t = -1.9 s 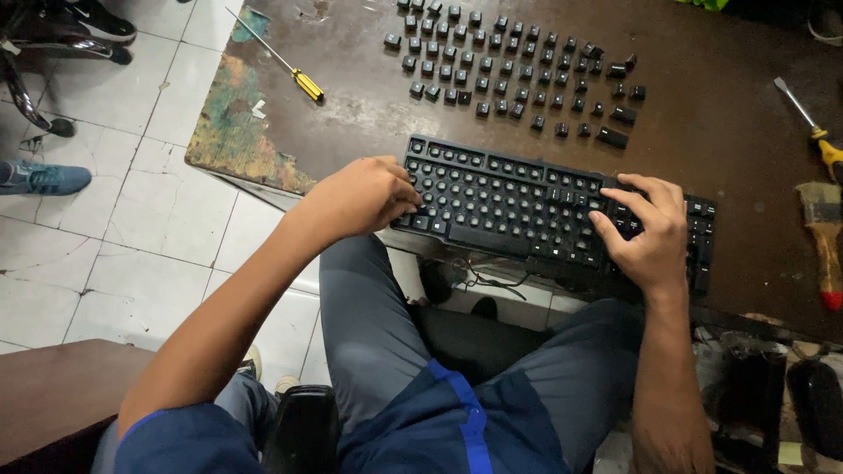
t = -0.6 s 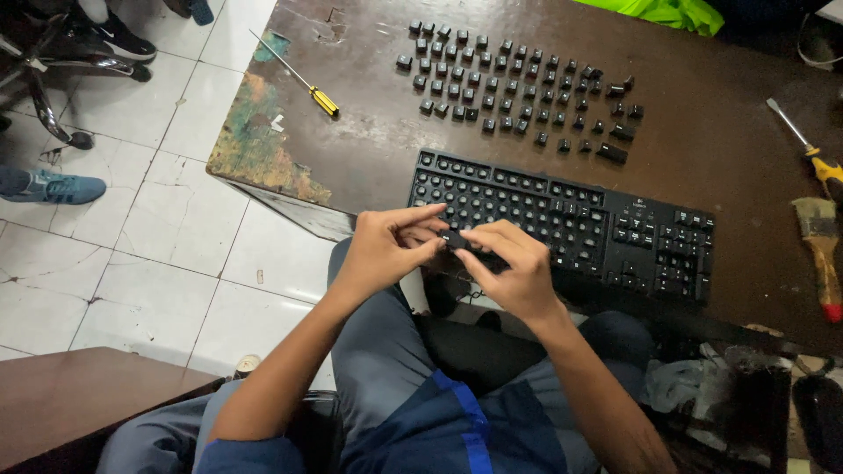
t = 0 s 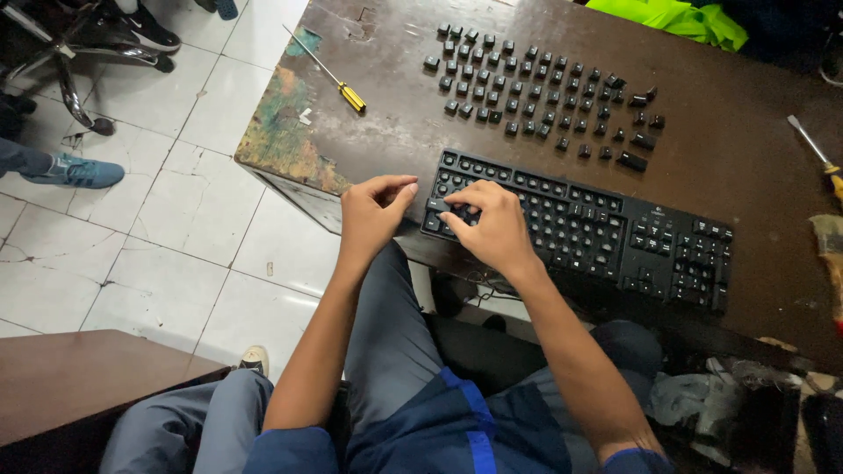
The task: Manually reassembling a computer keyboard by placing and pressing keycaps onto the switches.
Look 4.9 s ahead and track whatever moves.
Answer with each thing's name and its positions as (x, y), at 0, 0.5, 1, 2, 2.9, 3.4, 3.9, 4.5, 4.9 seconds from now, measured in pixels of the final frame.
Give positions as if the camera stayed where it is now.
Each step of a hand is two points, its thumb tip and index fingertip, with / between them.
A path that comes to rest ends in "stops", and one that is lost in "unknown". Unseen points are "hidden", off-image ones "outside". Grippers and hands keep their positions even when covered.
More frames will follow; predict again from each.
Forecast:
thin yellow-handled screwdriver: (331, 75) (331, 75) (331, 75) (331, 75) (330, 70) (299, 33) hidden hidden hidden
left hand: (414, 188)/(415, 178) (432, 208)/(429, 202) (432, 207)/(431, 200) (438, 221)/(442, 205) (404, 79)/(416, 48) (419, 82)/(430, 58) (410, 74)/(417, 57) (420, 87)/(427, 68) (424, 89)/(430, 71)
right hand: (449, 213)/(447, 200) (453, 219)/(451, 205) (453, 218)/(451, 207) (456, 217)/(444, 210) (630, 230)/(640, 215) stops

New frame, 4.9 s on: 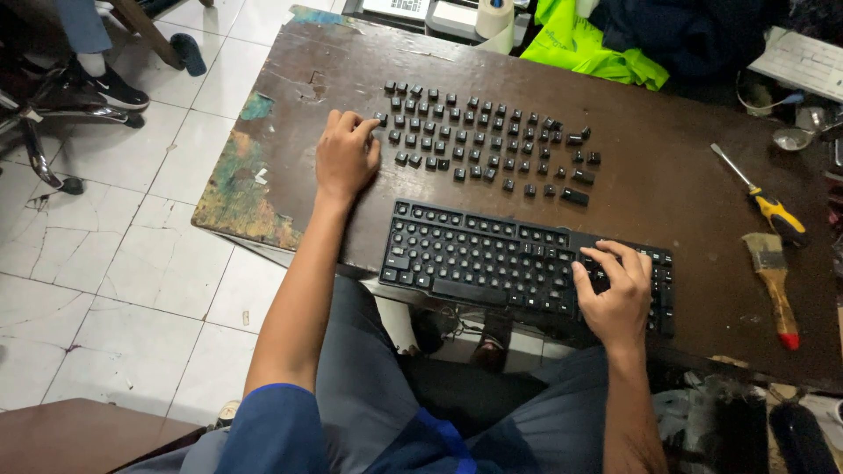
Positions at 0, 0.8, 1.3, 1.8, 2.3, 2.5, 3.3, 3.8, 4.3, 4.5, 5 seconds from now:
black keyboard: (527, 267) (527, 267) (527, 267) (527, 267) (527, 267) (527, 267) (543, 281) (603, 313) (604, 321) (593, 324) (591, 330)
left hand: (373, 141)/(377, 126) (325, 127)/(280, 105) (339, 146)/(339, 147) (345, 149)/(342, 143) (443, 215)/(445, 191) (451, 215)/(450, 199) (465, 225)/(476, 203) (579, 283)/(586, 263) (686, 334)/(703, 305) (680, 339)/(694, 306) (691, 331)/(702, 324)
right hand: (576, 265)/(584, 253) (578, 263)/(586, 252) (580, 259)/(587, 253) (584, 259)/(589, 253) (593, 255)/(596, 252) (590, 259)/(596, 252) (621, 271)/(628, 265) (706, 311)/(719, 306) (746, 327)/(757, 323) (752, 329)/(758, 322) (691, 364)/(747, 337)

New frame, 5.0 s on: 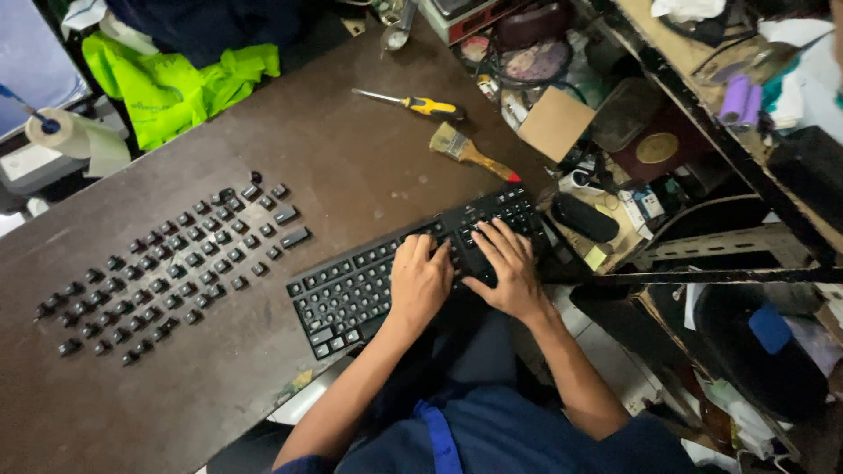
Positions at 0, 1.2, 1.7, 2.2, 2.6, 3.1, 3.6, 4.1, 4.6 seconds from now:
black keyboard: (421, 273) (422, 267) (308, 319) stops
extra-wide black Shift keycap: (295, 237) (295, 237) (295, 237) (295, 237) (295, 237) (295, 237) (295, 237) (324, 263) (325, 308)
left hand: (445, 259)/(447, 246) (468, 257)/(477, 225) (468, 258)/(473, 227) (469, 259)/(473, 227) (468, 260)/(473, 227) (393, 324)/(374, 283) (338, 346)/(318, 329) (327, 347)/(311, 335) (327, 320)/(322, 312)
right hand: (463, 279)/(472, 234) (471, 264)/(486, 202) (497, 237)/(504, 188) (513, 227)/(495, 187) (486, 257)/(486, 191) (433, 298)/(421, 216) (306, 261)/(294, 231) (326, 272)/(314, 267) (340, 306)/(334, 311)

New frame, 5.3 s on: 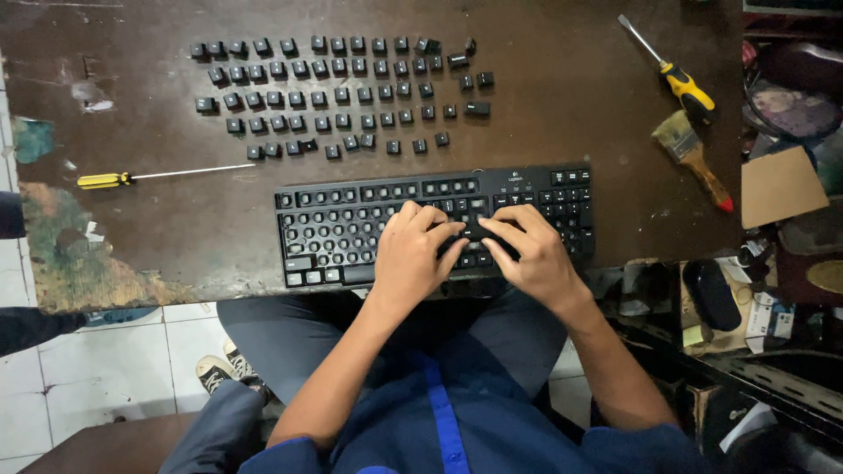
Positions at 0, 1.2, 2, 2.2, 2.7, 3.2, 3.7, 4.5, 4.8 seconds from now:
wide black Enter keycap: (477, 108) (477, 108) (477, 108) (477, 108) (486, 179) (478, 245) (476, 249) (478, 250) (515, 231)
left hand: (462, 242)/(460, 229) (457, 239)/(454, 223) (461, 237)/(468, 224) (463, 243)/(467, 234) (449, 224)/(452, 206) (462, 256)/(470, 247) (463, 256)/(467, 249) (467, 258)/(471, 240) (466, 251)/(470, 224)
right hand: (485, 238)/(481, 223) (481, 236)/(483, 221) (486, 237)/(483, 228) (495, 150)/(495, 131) (489, 187)/(482, 178) (487, 249)/(482, 247) (487, 258)/(482, 254) (486, 254)/(483, 246) (518, 239)/(523, 226)

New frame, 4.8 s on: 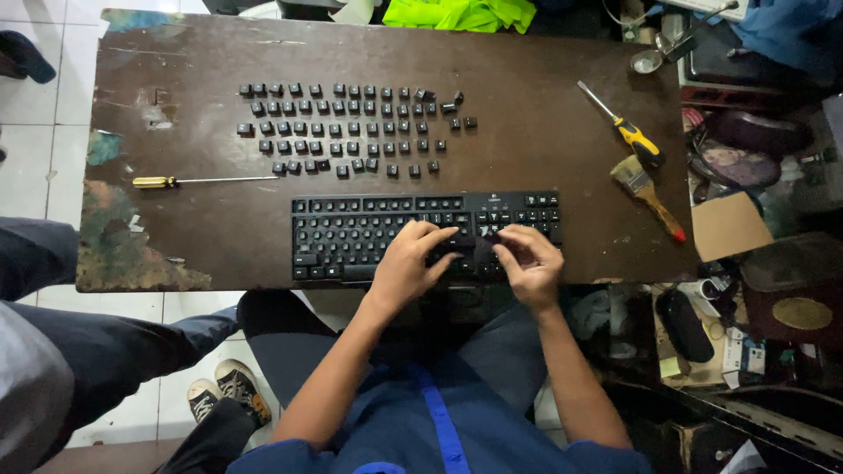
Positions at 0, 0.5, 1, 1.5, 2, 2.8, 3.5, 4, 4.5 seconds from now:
extra-wide black Shift keycap: hidden hidden (466, 238) (438, 222) (439, 214) (444, 231) (438, 227) (437, 247) (459, 253)
wide black Enter keycap: (491, 238) (493, 235) (491, 235) (488, 230) (489, 229) (488, 231) (518, 228) (503, 168) (502, 167)
left hand: (451, 257)/(454, 233) (465, 251)/(464, 237) (462, 251)/(466, 242) (444, 235)/(445, 213) (438, 223)/(444, 204) (440, 240)/(451, 221) (440, 241)/(438, 218) (438, 258)/(441, 239) (458, 263)/(462, 246)
right hand: (495, 247)/(498, 236) (492, 241)/(498, 231) (492, 240)/(496, 234) (494, 237)/(498, 232) (494, 236)/(497, 230) (493, 238)/(496, 233) (529, 239)/(519, 223) (507, 177)/(509, 164) (474, 258)/(470, 247)

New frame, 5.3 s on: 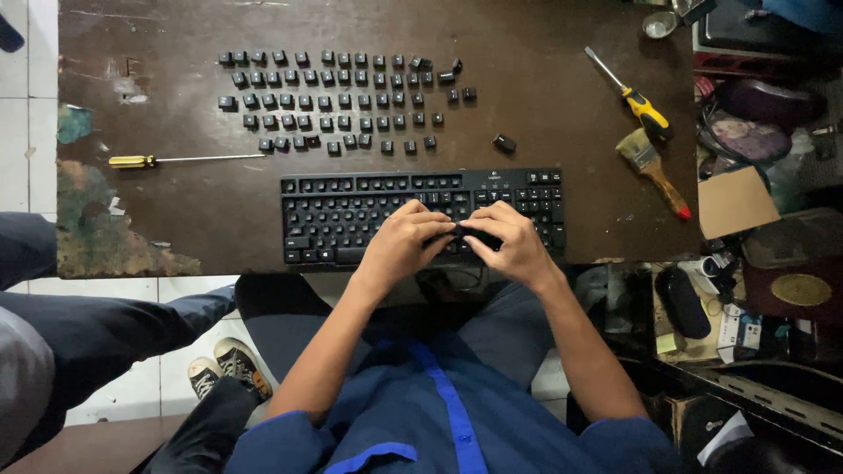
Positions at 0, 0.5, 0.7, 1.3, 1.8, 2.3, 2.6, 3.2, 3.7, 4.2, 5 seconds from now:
extra-wide black Shift keycap: (464, 230) (487, 222) (476, 166) (511, 203) (501, 202) (500, 202) (501, 199) (495, 203) (454, 233) stops
left hand: (448, 238)/(453, 230) (438, 216)/(444, 201) (435, 214)/(441, 201) (426, 197)/(432, 177) (434, 210)/(440, 191) (432, 207)/(442, 194) (433, 203)/(443, 186) (431, 209)/(442, 192) (444, 243)/(447, 231) (448, 246)/(447, 239) (450, 256)/(450, 236)
right hand: (466, 237)/(464, 226) (475, 225)/(471, 216) (481, 175)/(479, 163) (500, 204)/(504, 194) (495, 208)/(497, 200) (495, 207)/(497, 201) (497, 205)/(500, 198) (489, 209)/(490, 199) (465, 240)/(463, 233) stops

